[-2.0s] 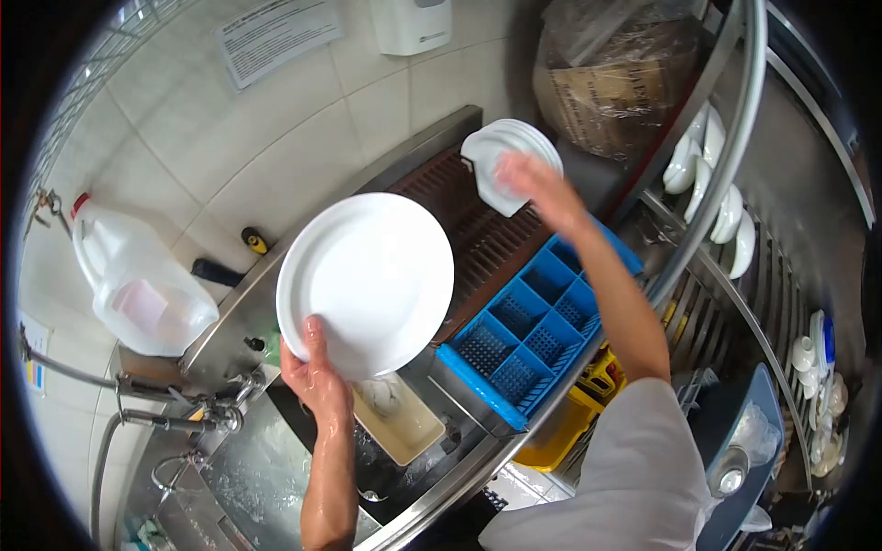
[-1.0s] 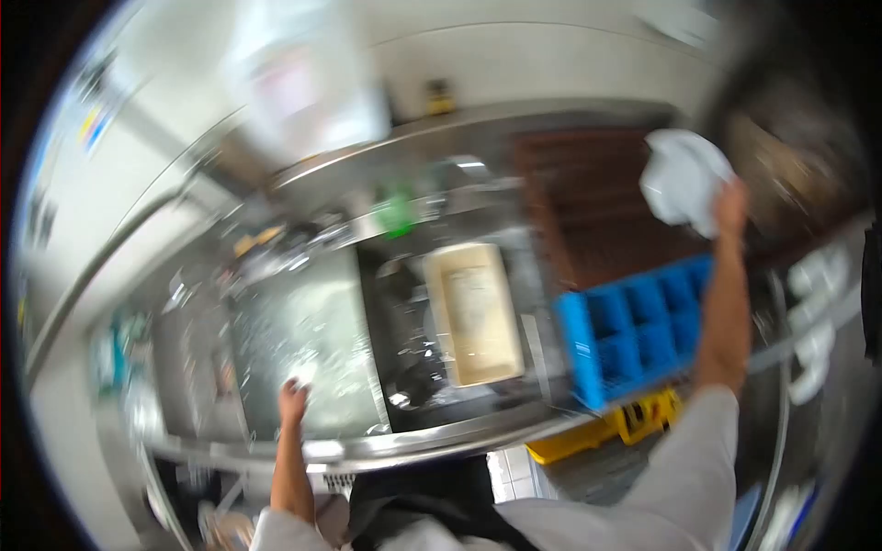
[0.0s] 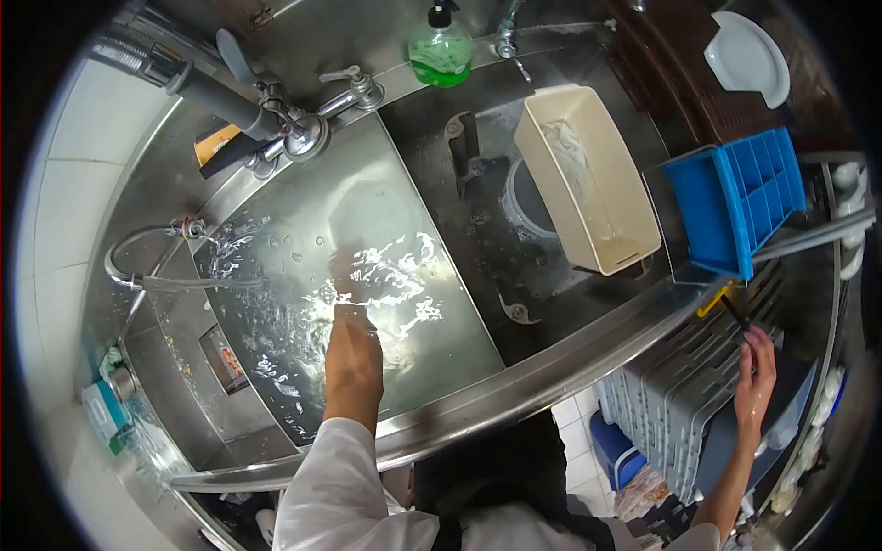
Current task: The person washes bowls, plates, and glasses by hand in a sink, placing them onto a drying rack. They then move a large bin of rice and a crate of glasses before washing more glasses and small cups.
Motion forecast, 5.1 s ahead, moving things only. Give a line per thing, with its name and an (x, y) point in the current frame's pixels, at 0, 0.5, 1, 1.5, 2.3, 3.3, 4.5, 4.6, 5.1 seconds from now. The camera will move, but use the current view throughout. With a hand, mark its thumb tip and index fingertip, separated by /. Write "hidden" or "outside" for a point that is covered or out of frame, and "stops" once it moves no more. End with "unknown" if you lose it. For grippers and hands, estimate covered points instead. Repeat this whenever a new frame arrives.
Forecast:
small white plate: hidden (362, 304) (363, 339) (748, 267) (715, 31) hidden hidden hidden hidden
small white plate: hidden (308, 300) (363, 339) (507, 217) (727, 256) (748, 111) hidden hidden hidden
left hand: (357, 246)/(357, 234) (324, 314)/(317, 305) (340, 356)/(342, 332) (343, 284)/(400, 208) (704, 271)/(717, 238) (711, 114)/(686, 107) (392, 532)/(377, 528) (392, 543)/(380, 539) outside
right hand: (747, 345)/(749, 332) (370, 318)/(395, 277) (390, 343)/(390, 326) (770, 282)/(758, 264) (737, 11)/outside (811, 127)/(798, 119) (232, 386)/(231, 377) (191, 428)/(188, 412) (175, 234)/(185, 235)

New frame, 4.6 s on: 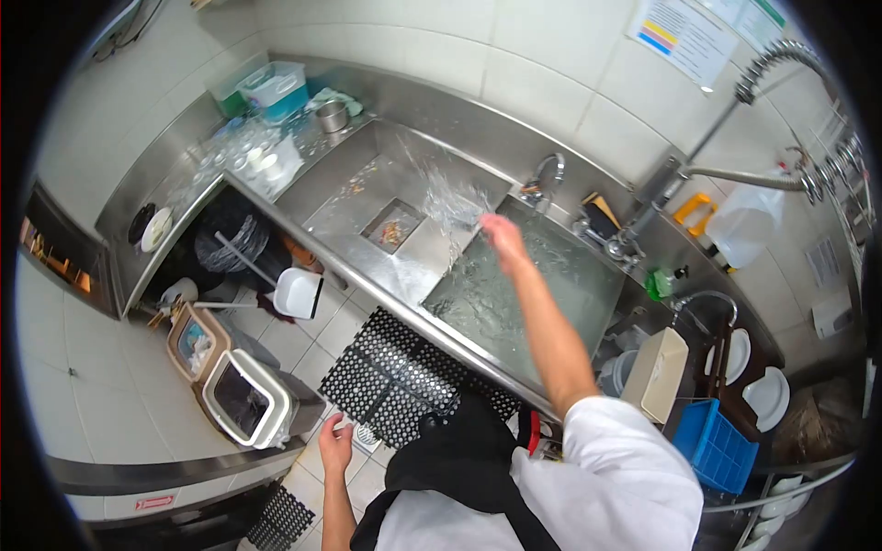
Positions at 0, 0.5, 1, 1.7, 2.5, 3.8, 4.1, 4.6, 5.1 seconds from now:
tiny translucent cup: hidden hidden hidden hidden hidden hidden (483, 239) (294, 127) hidden
left hand: (351, 422)/(343, 410) (292, 360)/(285, 352) (321, 242)/(320, 231) (202, 190)/(198, 189) (273, 179)/(274, 180) (274, 175)/(274, 175) (271, 171)/(271, 172) (262, 171)/(263, 170) (313, 179)/(317, 170)
right hand: (483, 217)/(480, 213) (537, 184)/(531, 189) (535, 201)/(529, 201) (533, 238)/(530, 240) (533, 322)/(542, 325) (526, 324)/(532, 328) (485, 232)/(484, 239) (291, 132)/(301, 131) (456, 210)/(473, 210)

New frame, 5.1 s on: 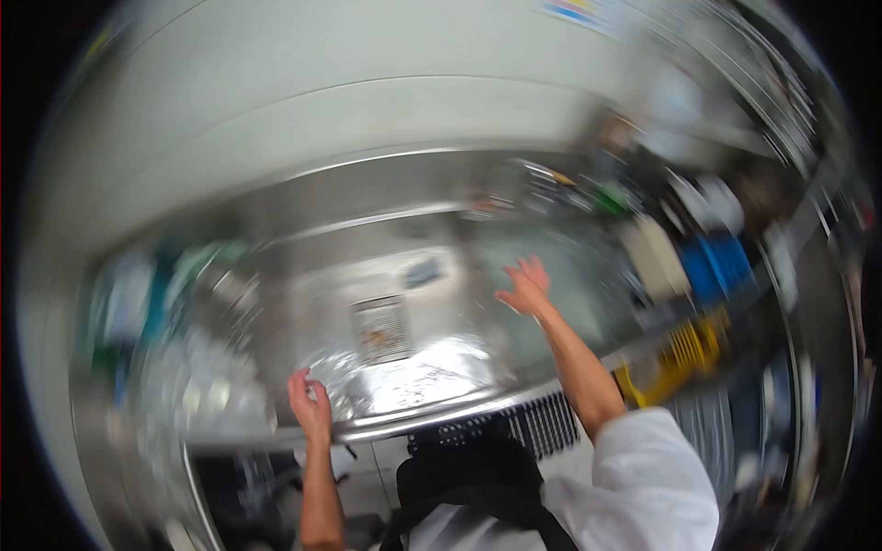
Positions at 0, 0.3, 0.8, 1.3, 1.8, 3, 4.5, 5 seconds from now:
blue bin of rice: hidden (764, 421) (764, 421) (771, 418) (769, 417) (808, 355) hidden hidden
left hand: (318, 382)/(311, 370) (594, 397)/(603, 389) (687, 400)/(682, 400) (772, 369)/(768, 366) (775, 381)/(773, 380) (822, 314)/(818, 321) (583, 465)/(579, 465) (490, 447)/(480, 443)
right hand: (493, 287)/(497, 272) (625, 394)/(626, 391) (667, 497)/(663, 498) (767, 465)/(760, 468) (771, 457)/(767, 463) (826, 388)/(822, 393) (680, 365)/(675, 359) (575, 285)/(571, 289)

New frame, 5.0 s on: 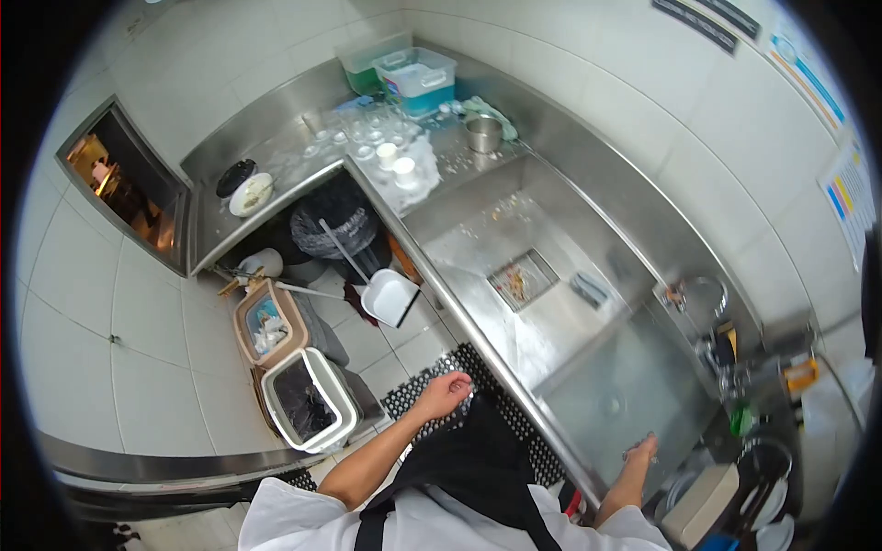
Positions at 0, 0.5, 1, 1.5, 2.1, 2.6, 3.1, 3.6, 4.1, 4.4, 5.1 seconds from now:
pair of small white cups: (395, 163) (395, 163) (394, 160) (432, 138) (442, 125) stops
bunch of clear drinking glasses: hidden (378, 138) (378, 138) (365, 142) (375, 142) (397, 150) (400, 165) (400, 163) (610, 329) (616, 432) (602, 425)
left hand: (467, 384)/(468, 375) (348, 151)/(344, 144) (345, 109)/(352, 94) (352, 117)/(358, 107) (356, 120)/(365, 105) (375, 124)/(392, 109) (387, 142)/(404, 136) (395, 150)/(403, 144) (606, 318)/(619, 312) (624, 428)/(633, 428) (620, 414)/(624, 413)
right hand: (652, 425)/(647, 424) (523, 237)/(523, 232) (399, 149)/(381, 144) (427, 128)/(422, 125) (396, 102)/(402, 95) (408, 115)/(407, 115) (412, 125)/(425, 115) (504, 300)/(515, 303) (461, 491)/(470, 492) (405, 516)/(404, 516) (462, 549)/(465, 548)

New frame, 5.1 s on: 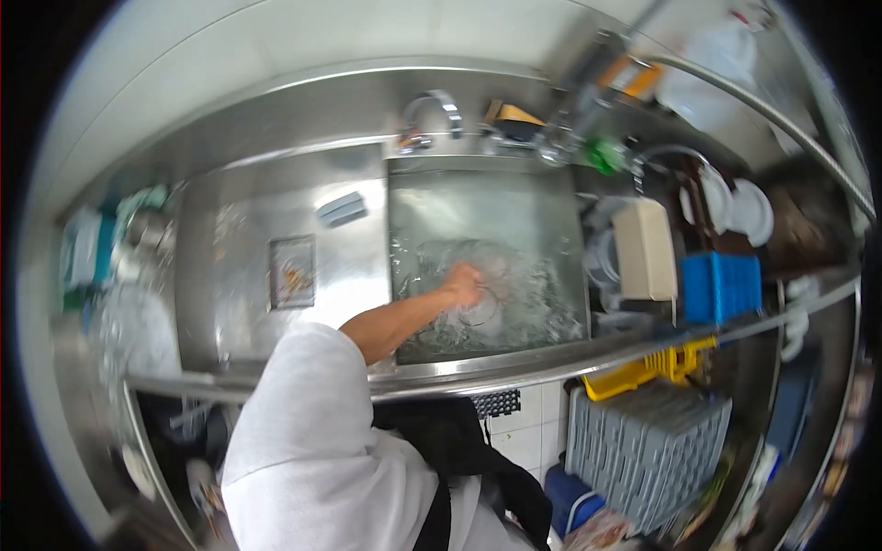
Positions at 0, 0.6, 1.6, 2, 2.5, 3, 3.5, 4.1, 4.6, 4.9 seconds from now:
bunch of clear drinking glasses: (480, 292) (403, 238) (482, 264) (370, 217) (553, 262) (567, 266) (548, 295) (652, 301) (623, 286) (579, 292)
left hand: (475, 291)/(479, 282) (383, 249)/(384, 230) (459, 254)/(460, 247) (344, 244)/(350, 222) (520, 262)/(528, 247) (545, 275)/(543, 265) (533, 319)/(521, 316) (651, 299)/(652, 276) (622, 291)/(627, 273) (567, 300)/(559, 287)
right hand: (510, 477)/(511, 472) (560, 437)/(561, 431) (554, 456)/(554, 450) (529, 335)/(538, 300) (617, 301)/(649, 272) unknown

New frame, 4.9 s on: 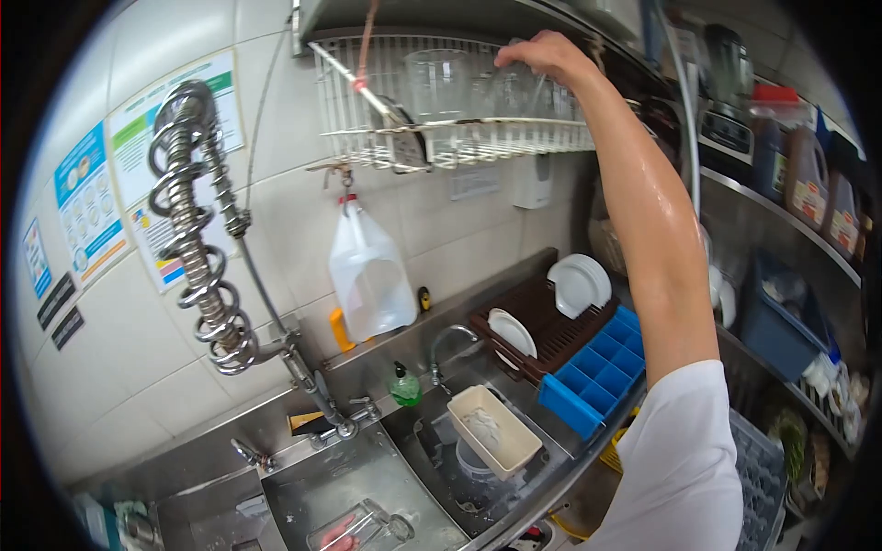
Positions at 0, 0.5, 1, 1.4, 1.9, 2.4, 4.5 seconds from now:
bunch of clear drinking glasses: (361, 528) (357, 536) (420, 456) (384, 503) (341, 543) (426, 484) hidden
clear drinking glass: (518, 91) (499, 91) (510, 97) (510, 97) (510, 97) (510, 97) hidden
clear drinking glass: hidden hidden (472, 470) (649, 98) (525, 90) (576, 99) hidden
left hand: (346, 538)/(342, 530) (344, 549)/(336, 542) (414, 484)/(407, 464) (378, 510)/(374, 498) outside/(333, 548) (417, 489)/(412, 481) unknown
right hand: (497, 55)/(526, 45) (483, 76)/(496, 69) (449, 509)/(474, 452) (584, 128)/(640, 106) (513, 102)/(533, 84) (528, 391)/(533, 345) unknown

